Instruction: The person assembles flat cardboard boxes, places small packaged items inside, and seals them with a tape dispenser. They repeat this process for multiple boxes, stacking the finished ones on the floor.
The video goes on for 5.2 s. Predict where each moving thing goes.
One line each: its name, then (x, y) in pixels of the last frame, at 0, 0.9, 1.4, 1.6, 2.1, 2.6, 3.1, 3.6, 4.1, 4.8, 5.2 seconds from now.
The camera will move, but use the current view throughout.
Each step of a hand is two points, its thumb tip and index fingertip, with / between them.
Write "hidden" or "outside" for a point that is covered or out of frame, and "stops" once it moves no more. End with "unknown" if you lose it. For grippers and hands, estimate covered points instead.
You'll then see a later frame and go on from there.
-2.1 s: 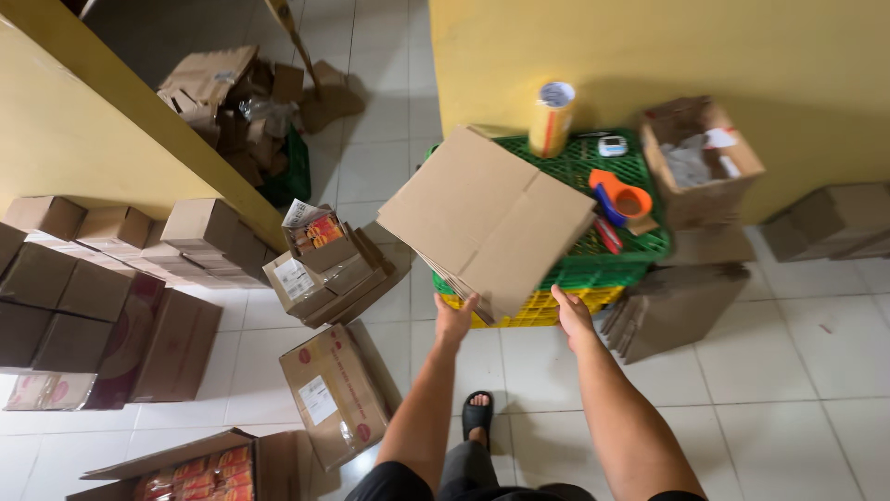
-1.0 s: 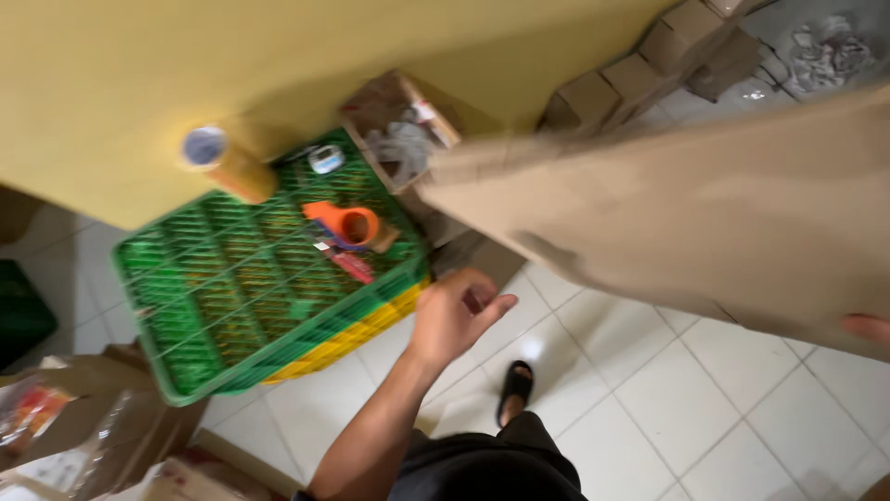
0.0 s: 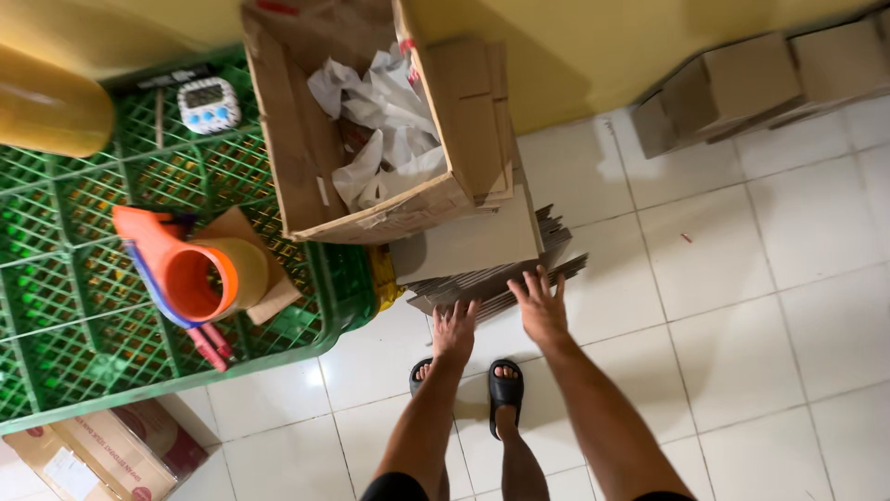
white shipping label: outside outside outside outside outside outside outside (44, 213) (130, 170) (234, 222) (234, 222)
left hand: (471, 325)/(475, 299) (119, 422)/(95, 419) outside outside outside outside outside outside outside (73, 328)/(59, 253) (92, 317)/(77, 245)
right hand: (530, 304)/(513, 281) (153, 436)/(160, 398) outside outside (6, 307)/(43, 291) outside/(29, 305) outside/(3, 325) (111, 284)/(160, 275) (52, 181)/(64, 168) (38, 299)/(51, 250) (61, 303)/(61, 254)

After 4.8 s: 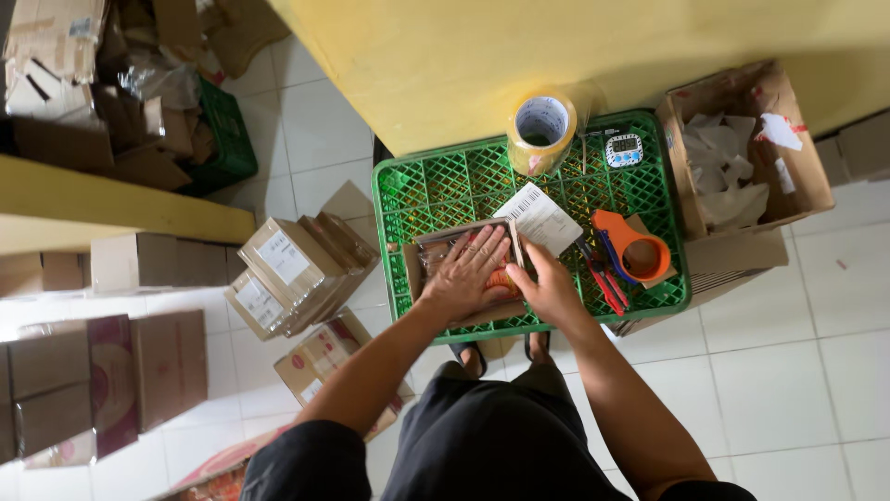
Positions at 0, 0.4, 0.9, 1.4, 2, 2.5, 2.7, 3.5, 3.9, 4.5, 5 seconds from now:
left hand: (508, 292)/(504, 237) (511, 285)/(506, 232) (535, 248)/(513, 256) (513, 263)/(492, 242) (434, 295)/(411, 265) (407, 280)/(419, 264) (411, 272)/(419, 258) (414, 270)/(423, 257) (413, 270)/(424, 258) (424, 269)/(421, 254) (444, 259)/(420, 242)
right hand: (511, 268)/(518, 233) (515, 272)/(515, 237) (523, 252)/(511, 230) (515, 261)/(503, 225) (457, 307)/(429, 275) (446, 308)/(421, 280) (447, 308)/(423, 285) (448, 307)/(429, 281) (445, 309)/(425, 282) (445, 308)/(433, 272) (486, 249)/(494, 235)

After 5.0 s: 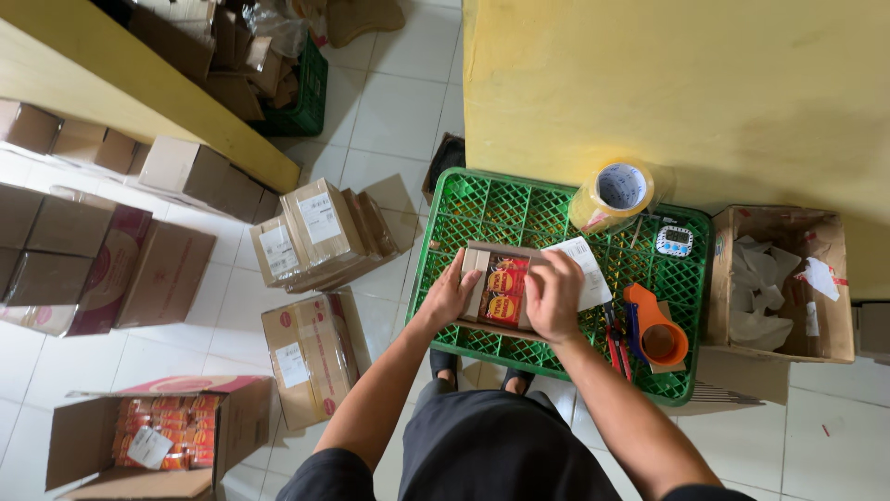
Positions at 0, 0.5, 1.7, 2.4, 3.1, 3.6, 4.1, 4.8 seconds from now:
small cardboard box of orange snack packets: (503, 291) (505, 286) (487, 279) (486, 280) (485, 272) (484, 274) (482, 279) (477, 274)
left hand: (477, 272)/(459, 248) (482, 269)/(454, 243) (511, 266)/(498, 241) (505, 265)/(504, 242) (509, 264)/(508, 241) (508, 263)/(507, 240) (506, 268)/(505, 244) (438, 268)/(441, 251)
right hand: (524, 277)/(537, 266) (530, 279)/(539, 256) (513, 303)/(530, 255) (509, 309)/(527, 264) (508, 304)/(526, 260) (521, 325)/(523, 261) (530, 242)/(519, 225) (480, 253)/(480, 223)

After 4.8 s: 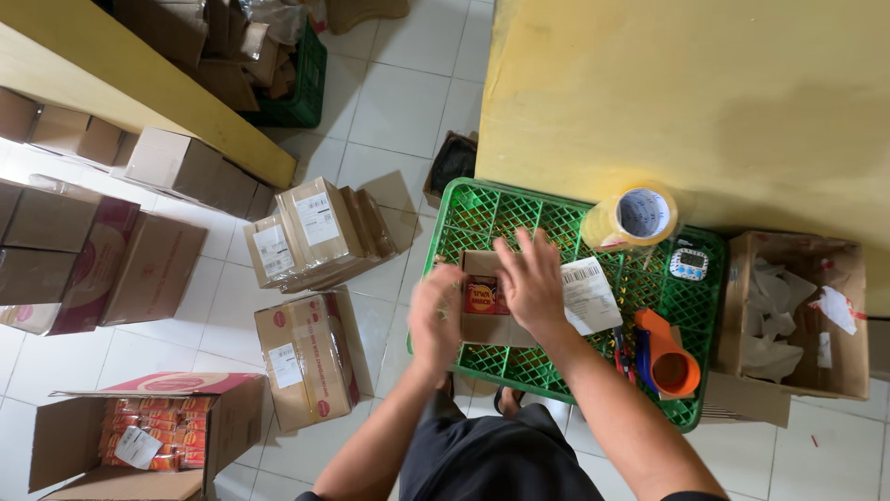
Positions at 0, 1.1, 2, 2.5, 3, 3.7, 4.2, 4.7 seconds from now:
small cardboard box of orange snack packets: (494, 298) (494, 301) (547, 329) (550, 324) (553, 329) (535, 341) (537, 338) (540, 328)
orange and blue tape dispenser: (666, 359) (666, 359) (666, 359) (666, 359) (680, 326) (585, 326) (586, 313) (592, 308)
left hand: (454, 291)/(457, 272) (476, 258)/(454, 241) (556, 279)/(543, 256) (589, 359)/(560, 285) (594, 346)/(559, 287) (518, 274)/(537, 282) (525, 256)/(550, 273) (526, 248)/(528, 253)
right hand: (497, 274)/(499, 244) (521, 248)/(523, 236) (607, 310)/(592, 299) (589, 305)/(588, 306) (665, 345)/(697, 309) (584, 343)/(588, 302) (578, 329)/(589, 288) (589, 332)/(587, 285)

